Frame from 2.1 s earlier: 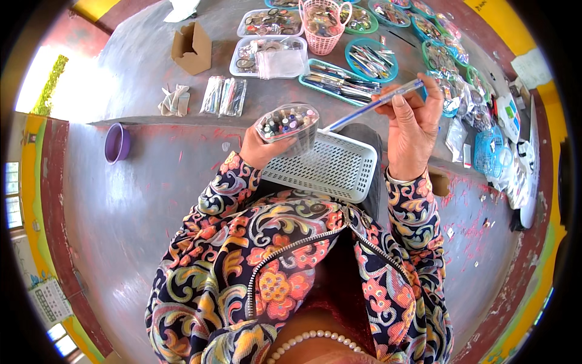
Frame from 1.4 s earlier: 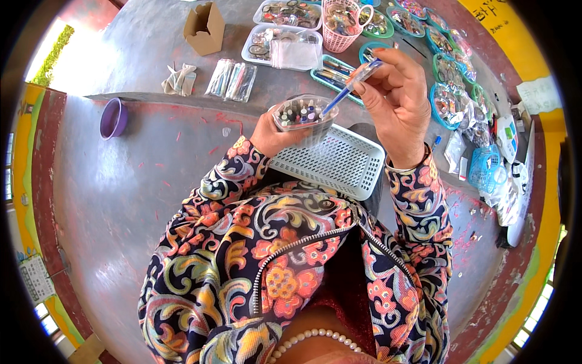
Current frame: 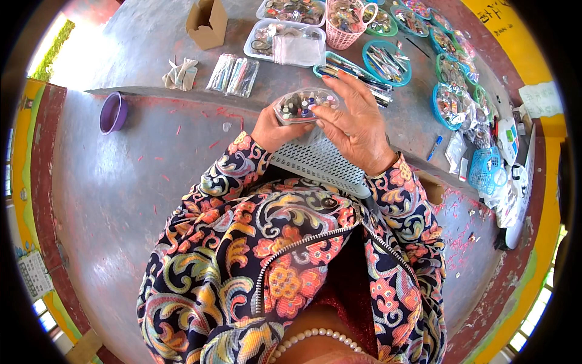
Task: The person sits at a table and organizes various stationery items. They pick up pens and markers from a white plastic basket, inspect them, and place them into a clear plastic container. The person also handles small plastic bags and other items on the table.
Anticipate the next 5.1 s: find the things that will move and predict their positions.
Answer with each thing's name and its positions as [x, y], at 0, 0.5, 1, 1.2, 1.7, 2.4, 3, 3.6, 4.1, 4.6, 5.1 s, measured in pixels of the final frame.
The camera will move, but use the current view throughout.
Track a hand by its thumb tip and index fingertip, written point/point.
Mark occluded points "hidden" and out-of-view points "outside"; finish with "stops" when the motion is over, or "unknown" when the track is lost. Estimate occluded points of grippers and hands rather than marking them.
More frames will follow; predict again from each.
clear plastic bag of pens: [304, 107] [296, 108] [293, 123] [291, 130] [292, 140] [293, 144] [290, 142] [291, 117] [281, 104] [292, 110] [290, 108]
bunch of assorted pens: [362, 78] [362, 78] [362, 78] [362, 78] [362, 78] [357, 83] [362, 87] [404, 96] [333, 146] [339, 150] [337, 156]
left hand: [310, 126]/[309, 102] [306, 126]/[302, 101] [294, 137]/[292, 107] [296, 147]/[294, 114] [300, 160]/[298, 123] [302, 164]/[298, 123] [299, 159]/[295, 121] [298, 130]/[295, 103] [289, 113]/[283, 93] [296, 125]/[290, 98] [295, 128]/[284, 85]
right hand: [324, 123]/[320, 109] [323, 137]/[318, 110] [388, 119]/[390, 105] [379, 111]/[379, 102] [375, 104]/[375, 99] [373, 112]/[375, 99] [385, 111]/[382, 100] [400, 131]/[405, 102] [361, 154]/[348, 135] [358, 160]/[364, 132] [366, 156]/[367, 145]

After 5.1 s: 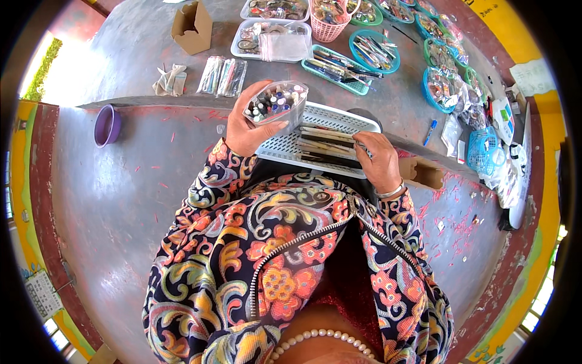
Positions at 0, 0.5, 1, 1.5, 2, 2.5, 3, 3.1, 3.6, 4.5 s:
clear plastic bag of pens: [276, 106] [282, 113] [286, 115] [283, 116] [284, 116] [284, 117] [277, 120] [277, 120] [270, 115] [278, 106]
plain white pen: [335, 137] [337, 138] [387, 143] [389, 125] [358, 116] [306, 98] [274, 117] [273, 118] [272, 121] hidden
left hand: [283, 125]/[268, 83] [286, 134]/[275, 91] [289, 136]/[278, 92] [289, 135]/[277, 94] [291, 135]/[278, 96] [294, 140]/[280, 96] [293, 145]/[280, 95] [292, 143]/[279, 94] [290, 132]/[276, 91] [287, 123]/[275, 89]
right hand: [358, 148]/[358, 136] [360, 145]/[359, 137] [416, 137]/[410, 128] [416, 129]/[407, 117] [410, 108]/[396, 95] [329, 96]/[332, 59] [286, 116]/[268, 97] [281, 121]/[266, 101] [276, 126]/[272, 115] [331, 104]/[326, 82]

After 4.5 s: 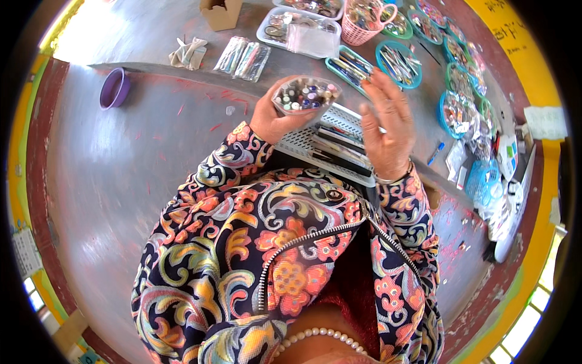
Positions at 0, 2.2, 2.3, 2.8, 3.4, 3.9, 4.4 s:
patterned pen with mint green cap: hidden [383, 134] [384, 135] [381, 135] [392, 137] [388, 125] [395, 164]
left hand: [311, 115]/[305, 80] [300, 112]/[300, 87] [303, 115]/[296, 84] [304, 116]/[297, 84] [305, 121]/[298, 83] [312, 127]/[303, 83] [309, 122]/[299, 84]
right hand: [362, 107]/[364, 85] [419, 147]/[408, 146] [420, 148]/[410, 148] [415, 147]/[408, 148] [418, 154]/[415, 143] [431, 146]/[427, 129] [438, 154]/[424, 145]

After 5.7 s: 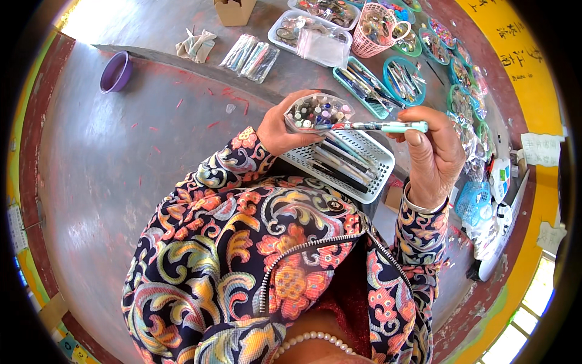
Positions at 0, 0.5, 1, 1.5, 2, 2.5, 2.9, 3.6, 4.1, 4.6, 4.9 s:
clear plastic bag of pens: [318, 113] [314, 112] [316, 109] [316, 107] [311, 106] [309, 106] [308, 105] [306, 104] [311, 106] stops
patterned pen with mint green cap: [372, 126] [337, 110] [330, 115] [322, 116] hidden hidden hidden hidden hidden hidden hidden
white pen with printed clear cap: hidden hidden hidden hidden hidden [347, 153] [366, 149] [390, 144] [383, 165] [402, 149] [392, 115]
left hand: [318, 140]/[317, 93] [319, 140]/[317, 92] [320, 136]/[314, 91] [318, 133]/[313, 90] [315, 125]/[309, 88] [314, 123]/[309, 89] [310, 119]/[311, 93] [306, 120]/[305, 92] [312, 125]/[309, 90] [313, 128]/[313, 94] [315, 129]/[316, 94]
right hand: [403, 129]/[404, 114] [340, 113]/[344, 99] [329, 122]/[335, 108] [331, 131]/[329, 116] [398, 142]/[398, 131] [365, 173]/[367, 165] [384, 168]/[383, 162] [403, 168]/[399, 162] [413, 176]/[412, 169] [448, 151]/[441, 141] [428, 116]/[420, 107]

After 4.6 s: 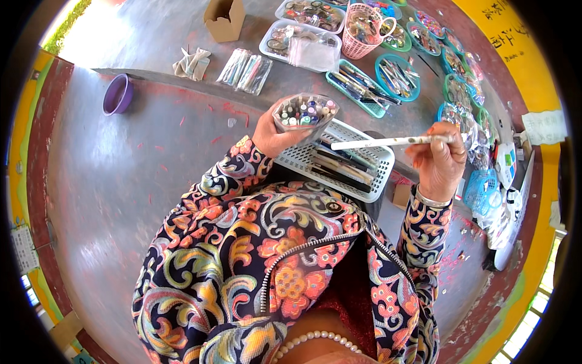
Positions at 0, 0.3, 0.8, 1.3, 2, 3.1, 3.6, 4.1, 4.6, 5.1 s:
white pen with printed clear cap: [393, 142] [376, 110] [372, 117] [348, 126] [351, 117] [327, 124] [324, 121] hidden hidden hidden
black marker pen: hidden hidden hidden hidden hidden hidden hidden [341, 158] [345, 158] [386, 164]
right hand: [439, 138]/[432, 129] [410, 106]/[403, 98] [397, 111]/[395, 104] [355, 133]/[357, 114] [349, 118]/[360, 110] [334, 130]/[330, 122] [337, 133]/[328, 120] [364, 169]/[363, 164] [365, 168]/[366, 160] [385, 179]/[376, 175]

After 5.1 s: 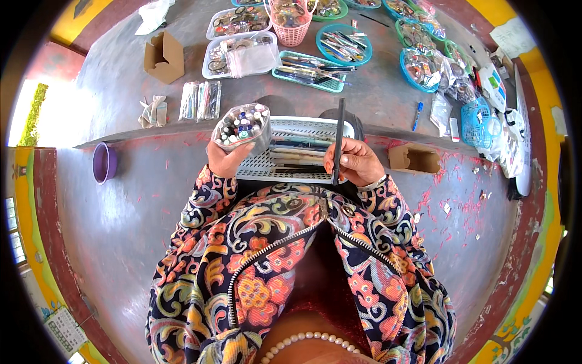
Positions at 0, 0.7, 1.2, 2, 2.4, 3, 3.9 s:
black marker pen: [339, 141] [363, 121] [358, 112] [294, 113] [251, 110] [235, 114] [246, 134]
right hand: [344, 156]/[334, 155] [366, 123]/[361, 120] [359, 130]/[346, 114] [317, 101]/[317, 71] [272, 92]/[263, 60] [242, 100]/[233, 80] [254, 132]/[244, 126]

